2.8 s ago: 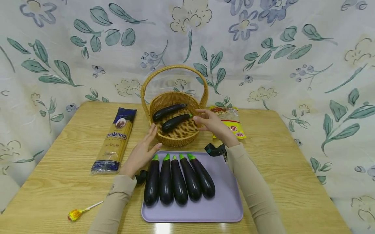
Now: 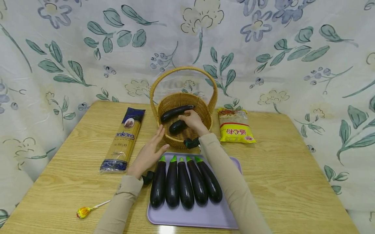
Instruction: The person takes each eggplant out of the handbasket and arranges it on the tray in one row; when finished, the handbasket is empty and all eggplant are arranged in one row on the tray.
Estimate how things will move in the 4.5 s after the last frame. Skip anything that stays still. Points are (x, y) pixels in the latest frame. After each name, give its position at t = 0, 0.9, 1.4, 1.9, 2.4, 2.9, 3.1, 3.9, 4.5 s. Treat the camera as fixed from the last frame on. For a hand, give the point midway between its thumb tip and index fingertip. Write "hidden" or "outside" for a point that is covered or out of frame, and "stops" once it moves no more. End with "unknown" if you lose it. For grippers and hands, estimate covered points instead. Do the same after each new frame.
dark purple eggplant with green stem: (180, 125) (179, 127) (183, 131) (186, 131) (189, 129) (191, 129) (192, 129) (195, 125) (195, 124)
right hand: (178, 114) (174, 119) (176, 121) (183, 115) (185, 116) (182, 117) (183, 116) (185, 112) (187, 111)

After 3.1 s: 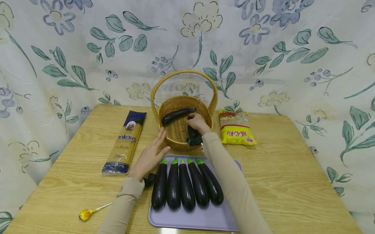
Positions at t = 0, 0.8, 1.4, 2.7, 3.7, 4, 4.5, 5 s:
dark purple eggplant with green stem: (193, 131) (195, 127) (195, 126) (203, 127) (207, 134) (211, 137) (213, 143) (215, 149)
right hand: (183, 118) (186, 114) (188, 113) (196, 115) (200, 121) (204, 124) (206, 131) (208, 137)

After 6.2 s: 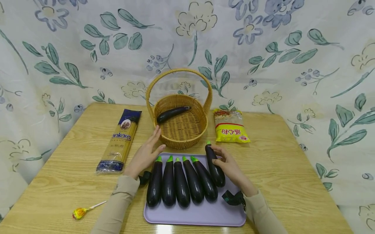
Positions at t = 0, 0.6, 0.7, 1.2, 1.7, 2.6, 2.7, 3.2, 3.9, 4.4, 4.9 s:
dark purple eggplant with green stem: (215, 166) (217, 174) (217, 175) (216, 177) (217, 179) stops
right hand: (208, 153) (208, 161) (209, 162) (209, 165) (208, 167) (218, 155) (217, 152) (212, 138) (199, 123) (194, 117) (190, 114)

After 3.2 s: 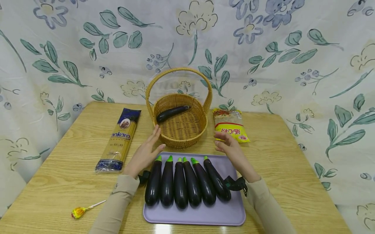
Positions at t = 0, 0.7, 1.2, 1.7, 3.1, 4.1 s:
right hand: (211, 137) (199, 123) (194, 116) (190, 114) (182, 110) (177, 110)

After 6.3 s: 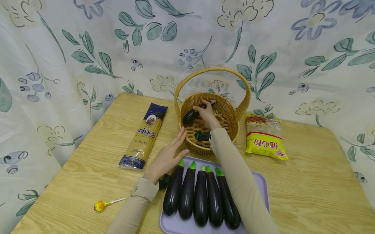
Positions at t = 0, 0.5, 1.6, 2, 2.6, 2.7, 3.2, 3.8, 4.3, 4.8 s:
dark purple eggplant with pale stem: (197, 111) (191, 111) (194, 121) (200, 120) (206, 122) (207, 121) (210, 120) (216, 125) (229, 133) (236, 141)
right hand: (195, 102) (190, 100) (186, 102) (192, 99) (199, 98) (200, 98) (204, 94) (210, 97) (224, 105) (230, 113)

